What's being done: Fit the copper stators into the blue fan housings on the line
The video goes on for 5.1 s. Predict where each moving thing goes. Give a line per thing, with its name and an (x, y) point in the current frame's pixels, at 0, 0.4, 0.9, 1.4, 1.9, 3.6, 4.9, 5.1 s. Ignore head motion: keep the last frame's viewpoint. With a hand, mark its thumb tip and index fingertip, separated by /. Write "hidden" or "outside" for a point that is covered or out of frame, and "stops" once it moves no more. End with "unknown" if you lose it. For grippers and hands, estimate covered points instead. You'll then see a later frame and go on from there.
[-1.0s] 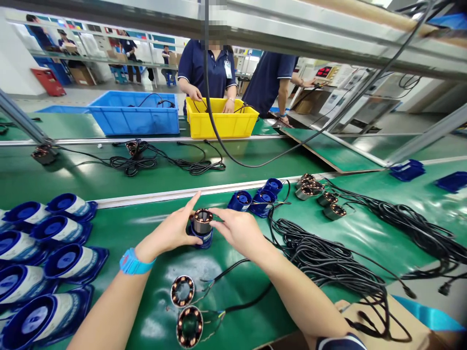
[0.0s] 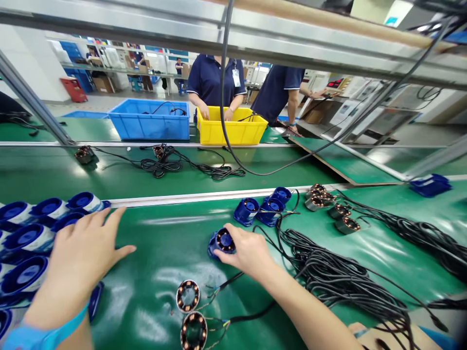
blue fan housing: (222, 245) (254, 224) stops
copper stator with cable: (225, 240) (259, 217) stops
blue fan housing: (110, 253) (119, 253) (196, 250) (206, 251) (231, 255) (239, 250) stops
copper stator with cable: (188, 296) (188, 296) (210, 247) (207, 246) (236, 251) (237, 234) stops
copper stator with cable: (85, 155) (85, 155) (85, 155) (85, 155) (85, 155) (165, 150) hidden hidden
bunch of copper stators with cables: (161, 152) (161, 152) (161, 152) (161, 152) (161, 152) (161, 152) (205, 154) (206, 156)
left hand: (128, 234)/(121, 205) (118, 247)/(115, 229) (200, 263)/(194, 215) (200, 273)/(187, 211) (188, 249)/(166, 204) (185, 195)/(173, 183) stops
right hand: (218, 247)/(225, 224) (216, 306)/(201, 266) (214, 266)/(214, 235) (202, 267)/(212, 237) (226, 262)/(234, 235) (234, 105)/(239, 103) (207, 142)/(214, 151) (200, 148)/(210, 157)

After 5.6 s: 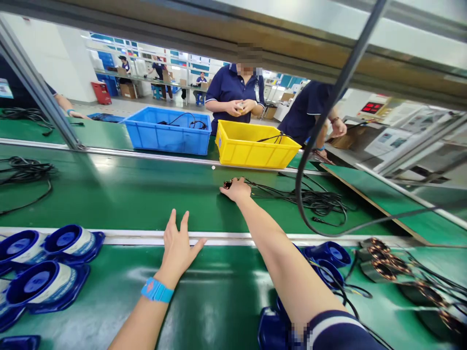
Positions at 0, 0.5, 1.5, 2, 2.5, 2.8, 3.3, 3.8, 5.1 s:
bunch of copper stators with cables: (229, 187) (144, 265) (108, 302) (108, 302) (108, 302) (108, 302) (114, 306) (119, 310) (129, 289)
left hand: (202, 236)/(186, 213) (124, 285)/(54, 233) unknown
right hand: (220, 188)/(233, 183) (104, 321)/(128, 259) (280, 185)/(283, 184) (271, 181)/(274, 181) (265, 180)/(265, 179) (222, 199)/(214, 200) (97, 276)/(93, 281) (68, 296)/(72, 302) (252, 227)/(241, 215)

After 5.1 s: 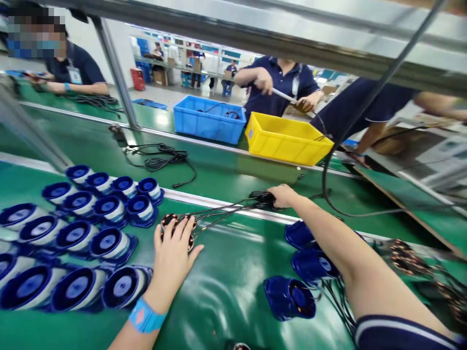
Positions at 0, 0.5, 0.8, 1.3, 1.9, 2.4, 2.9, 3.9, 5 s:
blue fan housing: (312, 264) (312, 264) (312, 264) (312, 264) (312, 264) (312, 264) (312, 264) (343, 256) (334, 256)
copper stator with cable: (325, 265) (325, 265) (325, 265) (325, 265) (325, 265) (325, 265) (325, 265) (363, 259) (350, 256)
blue fan housing: (290, 297) (290, 297) (290, 297) (290, 297) (290, 297) (290, 297) (290, 297) (352, 294) (338, 290)
copper stator with cable: (301, 295) (301, 295) (301, 295) (301, 295) (301, 295) (301, 295) (301, 295) (365, 291) (352, 289)
blue fan housing: (126, 287) (126, 287) (126, 287) (229, 322) (254, 347) (249, 347) (275, 317) hidden (318, 267)
copper stator with cable: hidden outside outside outside (262, 344) outside hidden hidden hidden
bundle of black cables: (339, 306) (339, 306) (339, 306) (339, 306) (339, 306) (339, 306) (339, 306) outside outside
group of blue fan housings with stators: (303, 236) (303, 236) (303, 236) (303, 236) (303, 236) (303, 236) (303, 236) (346, 235) (339, 233)
pile of copper stators with cables: (416, 267) (416, 267) (416, 267) (416, 267) (416, 267) (416, 267) (416, 267) (416, 267) (390, 244)
right hand: (276, 207)/(266, 197) (293, 224)/(279, 216) outside/(258, 287) outside outside/(263, 319) outside/(262, 331) outside/(411, 324) outside (398, 251)/(392, 236)

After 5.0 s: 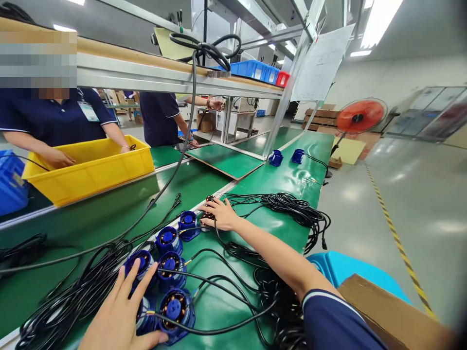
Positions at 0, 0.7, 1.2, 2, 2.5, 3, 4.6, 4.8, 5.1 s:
blue fan housing: (171, 270) (173, 270) (208, 229) hidden hidden hidden hidden hidden hidden
copper stator with cable: (170, 265) (173, 264) (208, 225) hidden hidden hidden hidden hidden hidden
blue fan housing: (175, 314) (180, 312) (216, 254) hidden hidden hidden hidden hidden hidden
copper stator with cable: (174, 308) (179, 307) (217, 249) hidden hidden hidden hidden hidden hidden
copper stator with cable: hidden hidden hidden outside outside outside hidden (26, 266) (26, 266)
bundle of black cables: (281, 306) (281, 306) (274, 282) hidden hidden hidden hidden hidden hidden
group of blue fan housings with stators: (167, 241) (170, 240) (201, 212) (211, 215) stops
pile of copper stators with cables: (210, 209) (240, 190) (245, 196) stops
left hand: (160, 327)/(151, 268) (168, 330)/(156, 265) (216, 270)/(203, 223) unknown
right hand: (202, 221)/(199, 209) (237, 196)/(238, 182) (286, 299)/(272, 256) (151, 279)/(97, 265) (125, 294)/(117, 275) outside/(181, 330) unknown

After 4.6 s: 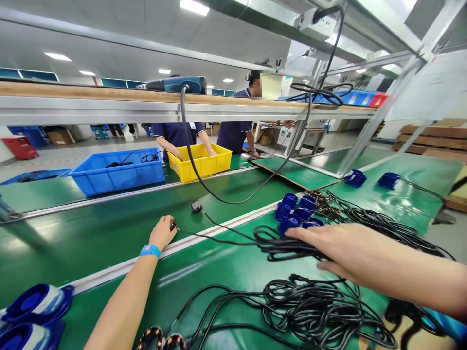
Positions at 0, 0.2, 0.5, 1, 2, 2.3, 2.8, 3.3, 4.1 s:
bunch of copper stators with cables: (161, 341) (161, 341) (161, 341) (161, 341) (161, 341) outside outside (160, 341) (160, 341)
copper stator with cable: (172, 225) (173, 231) (165, 238) (166, 238) (153, 320) (165, 312) (168, 318) hidden hidden
copper stator with cable: hidden (202, 202) (202, 202) (197, 204) (168, 292) (177, 291) (178, 292) (170, 292) (170, 292)
blue heat gun: (179, 86) (179, 86) (179, 86) (179, 86) (179, 86) (179, 86) (179, 86) (179, 86) (234, 75)
left hand: (178, 226)/(174, 220) (177, 234)/(177, 224) (167, 245)/(173, 235) (168, 238)/(171, 233) (160, 290)/(164, 274) (174, 293)/(171, 282) (171, 295)/(172, 281) (188, 141)/(195, 144) outside/(219, 328)

